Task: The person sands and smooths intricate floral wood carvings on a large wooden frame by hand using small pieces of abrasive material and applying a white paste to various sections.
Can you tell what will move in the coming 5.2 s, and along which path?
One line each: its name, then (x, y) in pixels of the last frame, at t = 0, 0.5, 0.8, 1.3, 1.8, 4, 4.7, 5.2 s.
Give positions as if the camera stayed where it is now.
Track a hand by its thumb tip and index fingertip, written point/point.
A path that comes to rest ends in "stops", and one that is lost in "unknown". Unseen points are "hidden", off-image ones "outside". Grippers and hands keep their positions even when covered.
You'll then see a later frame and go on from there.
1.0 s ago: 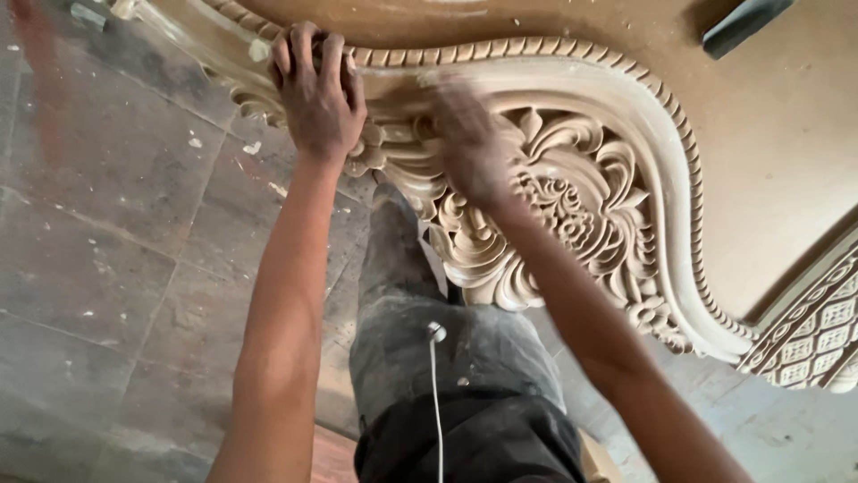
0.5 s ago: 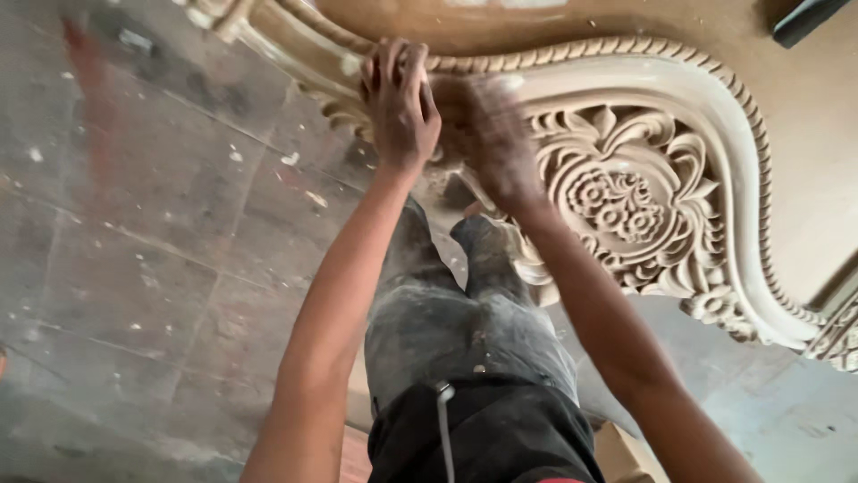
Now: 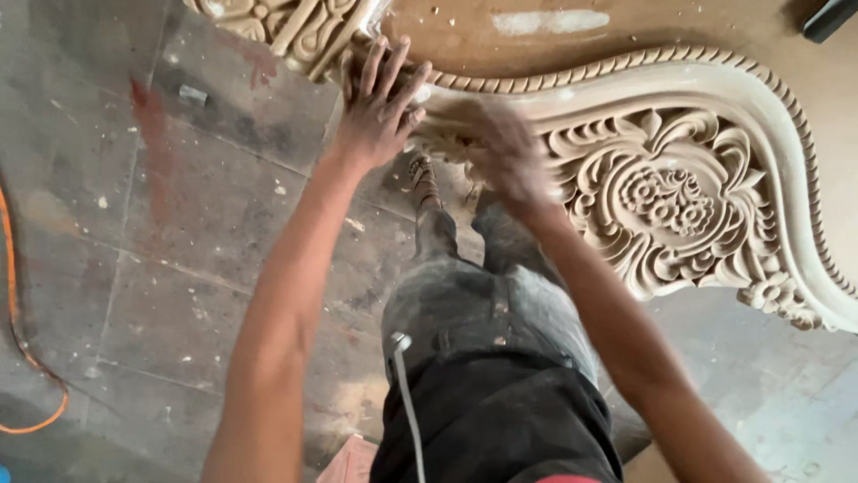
small piece of sandpaper: (477, 110) (476, 121) (597, 101) (595, 104) (449, 110) (357, 73) (414, 107) (443, 109)
left hand: (422, 115)/(426, 64) (394, 116)/(376, 25) (384, 126)/(377, 26) (379, 119)/(377, 21) (371, 119)/(380, 14) (342, 13)/(354, 29) unknown
right hand: (482, 147)/(476, 113) (519, 153)/(491, 124) (598, 129)/(571, 109) (569, 145)/(550, 113) (457, 154)/(435, 126) (364, 119)/(357, 63) (435, 128)/(424, 105) (461, 123)/(442, 109)

